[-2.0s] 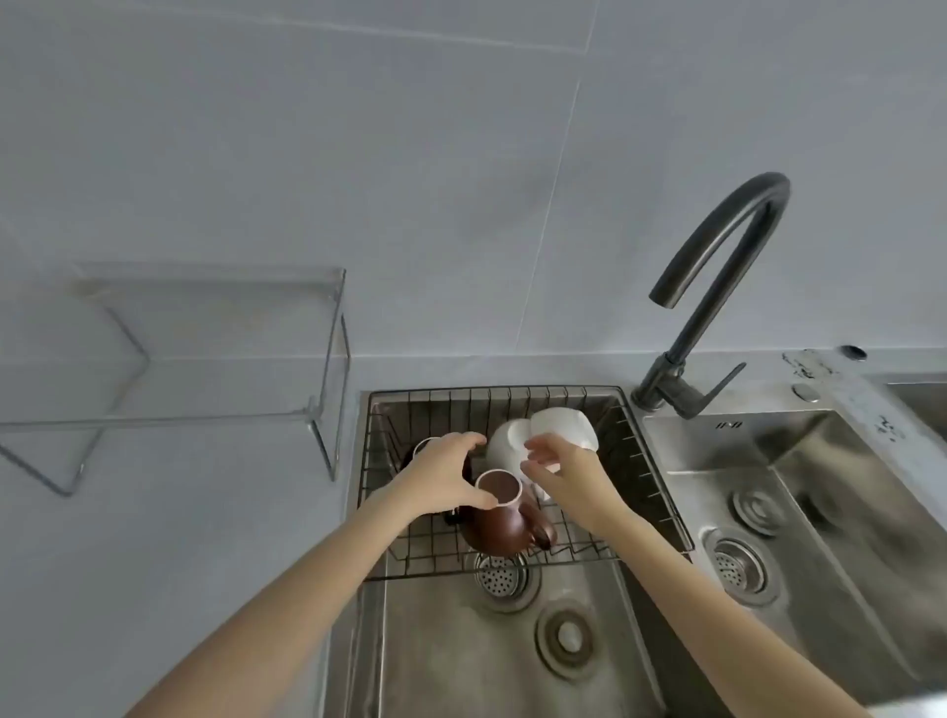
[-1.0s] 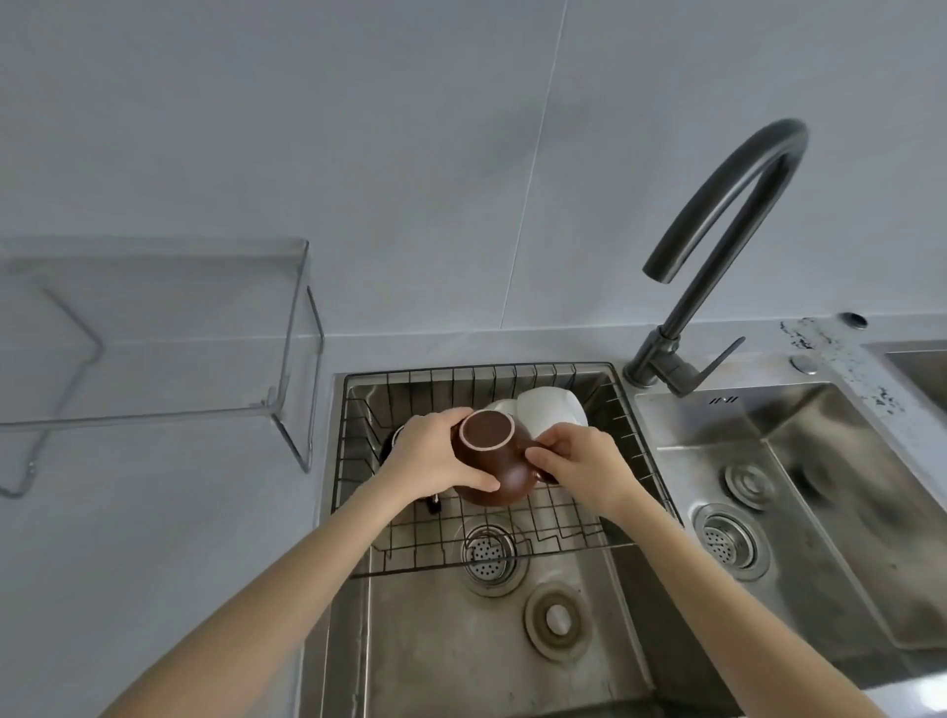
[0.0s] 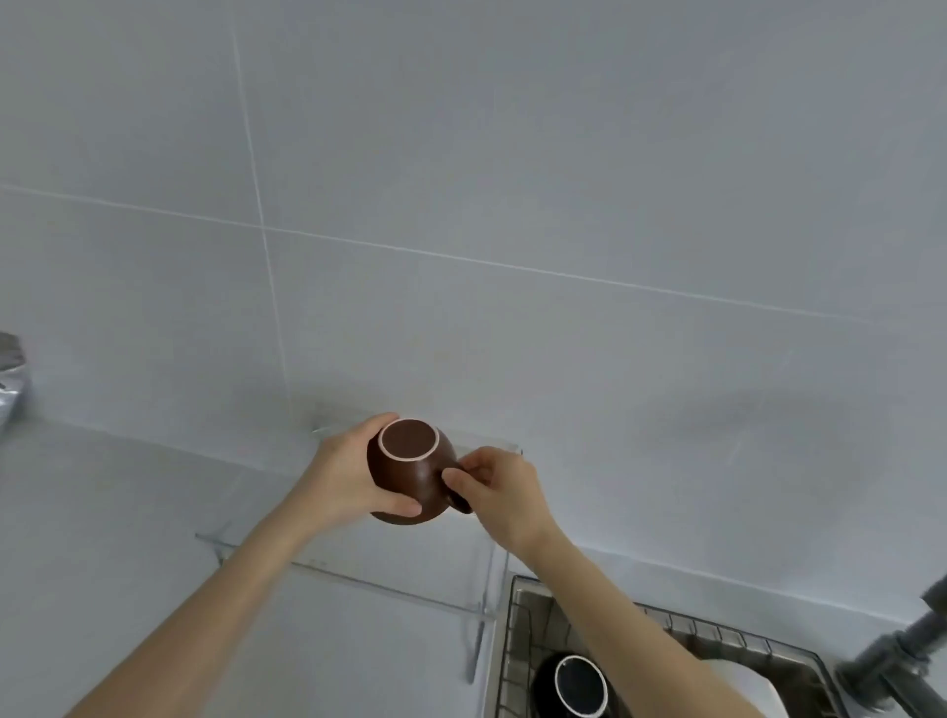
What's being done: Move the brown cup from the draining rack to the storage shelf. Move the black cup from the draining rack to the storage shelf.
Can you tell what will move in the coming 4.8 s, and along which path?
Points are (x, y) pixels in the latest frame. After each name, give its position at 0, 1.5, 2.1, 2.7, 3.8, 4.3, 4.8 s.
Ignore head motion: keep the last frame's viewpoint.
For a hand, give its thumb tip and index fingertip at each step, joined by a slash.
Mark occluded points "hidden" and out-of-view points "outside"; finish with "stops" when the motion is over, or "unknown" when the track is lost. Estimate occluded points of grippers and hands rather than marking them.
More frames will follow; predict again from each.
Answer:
brown cup: (413, 469) (329, 440) stops
black cup: (573, 690) (573, 690) (573, 690) (587, 704) (511, 487) (311, 489) (293, 501)
left hand: (416, 515)/(406, 423) (333, 465)/(305, 390) (608, 666)/(608, 596) outside/(580, 636) (545, 521)/(513, 468) (335, 499)/(305, 461) (316, 507)/(289, 474)
right hand: (447, 474)/(451, 483) (386, 432)/(399, 404) (610, 620)/(599, 610) outside (559, 511)/(550, 509) (352, 489)/(345, 491) (338, 498)/(333, 498)

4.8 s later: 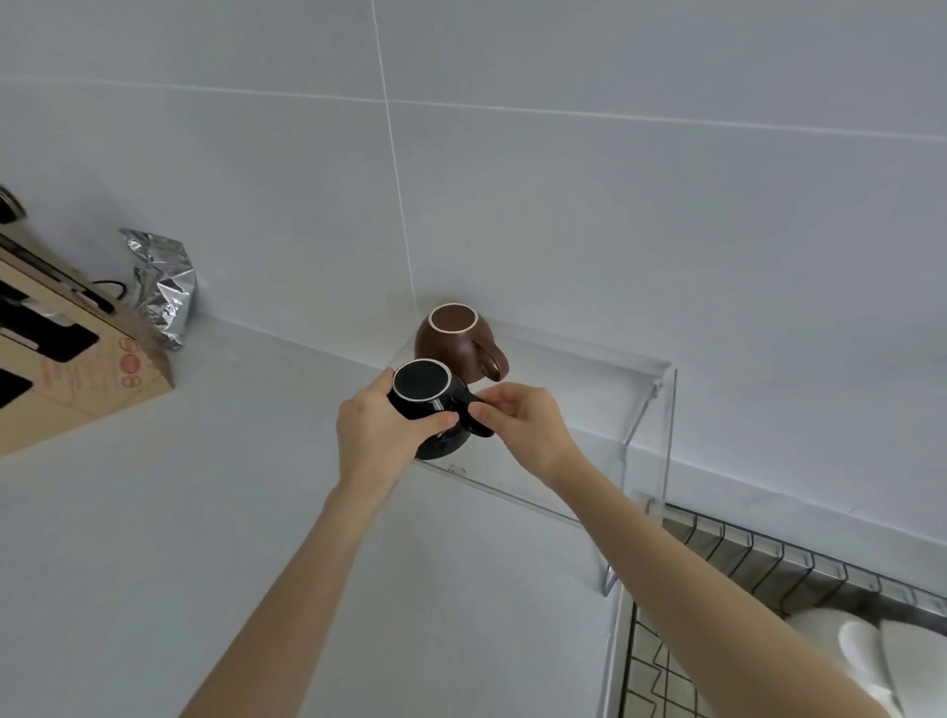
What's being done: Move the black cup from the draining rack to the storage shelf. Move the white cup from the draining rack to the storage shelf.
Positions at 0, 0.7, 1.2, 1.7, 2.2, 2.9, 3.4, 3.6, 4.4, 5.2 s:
white cup: (917, 671) (917, 671) (917, 671) (917, 671) (936, 691) (871, 478) (608, 365) (593, 374) stops
left hand: (458, 415)/(428, 380) (458, 417)/(412, 378) (803, 548)/(781, 476) (897, 708)/(878, 629) outside/(938, 620) (905, 544)/(851, 411) (625, 406)/(585, 336) (610, 409)/(574, 351) (604, 414)/(570, 352) (844, 690)/(818, 591)
right hand: (476, 407)/(470, 406) (492, 402)/(484, 378) (818, 491)/(801, 479) outside outside outside (671, 373)/(670, 362) (650, 382)/(650, 372) (644, 387)/(646, 359) (878, 697)/(906, 689)

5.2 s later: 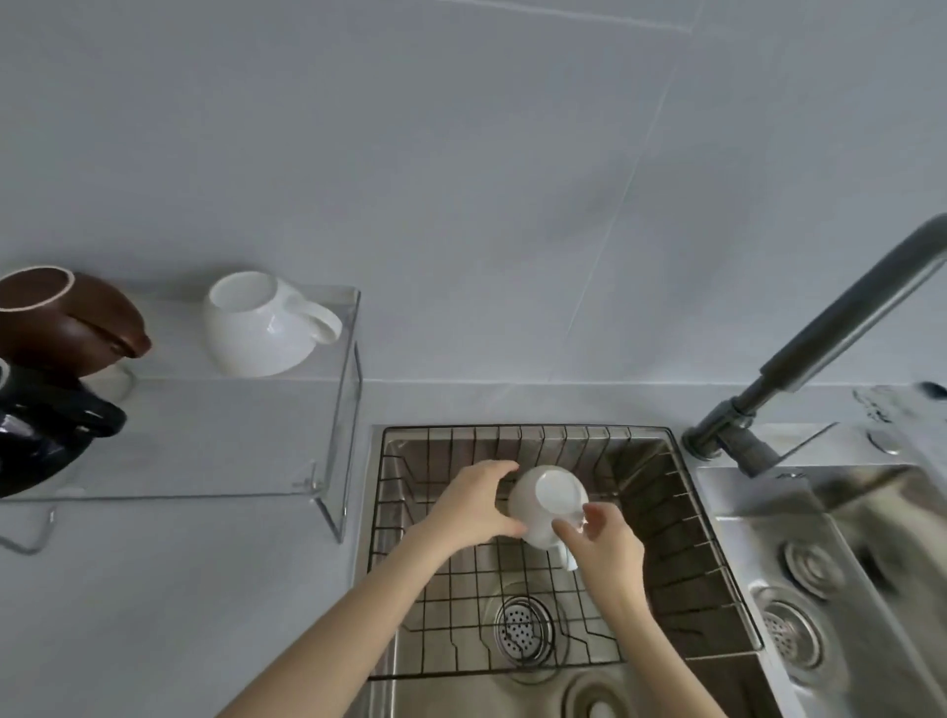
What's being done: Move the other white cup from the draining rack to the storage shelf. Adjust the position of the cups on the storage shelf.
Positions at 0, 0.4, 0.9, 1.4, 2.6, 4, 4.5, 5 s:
white cup: (259, 324) (259, 324) (259, 324) (259, 324) (259, 324) (239, 320) (224, 314) (224, 314)
white cup: (547, 505) (550, 503) (535, 455) (306, 343) (215, 418) (216, 434) stops
left hand: (533, 532)/(518, 459) (552, 538)/(529, 465) (547, 488)/(506, 415) (331, 383)/(227, 312) (237, 452)/(145, 405) (243, 329)/(235, 299) (192, 308)/(148, 244) outside
right hand: (559, 524)/(581, 506) (563, 531)/(571, 542) (567, 482)/(572, 478) (354, 357)/(365, 362) (254, 412)/(261, 409) (313, 322)/(301, 307) (280, 308)/(276, 283) (71, 408)/(92, 401)

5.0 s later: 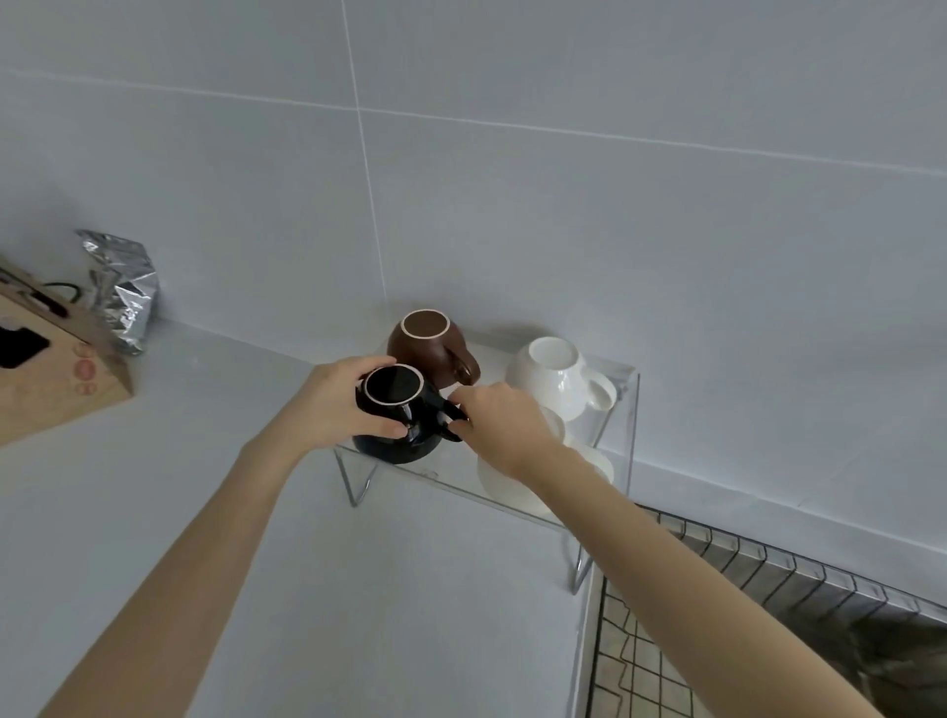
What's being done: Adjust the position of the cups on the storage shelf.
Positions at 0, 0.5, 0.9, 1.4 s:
left hand: (408, 440)/(404, 368) (413, 341)/(400, 317) (416, 329)/(418, 329) (428, 324)/(413, 333)
right hand: (453, 415)/(458, 413) (488, 359)/(481, 357) (478, 362)/(474, 357) (496, 350)/(480, 352)

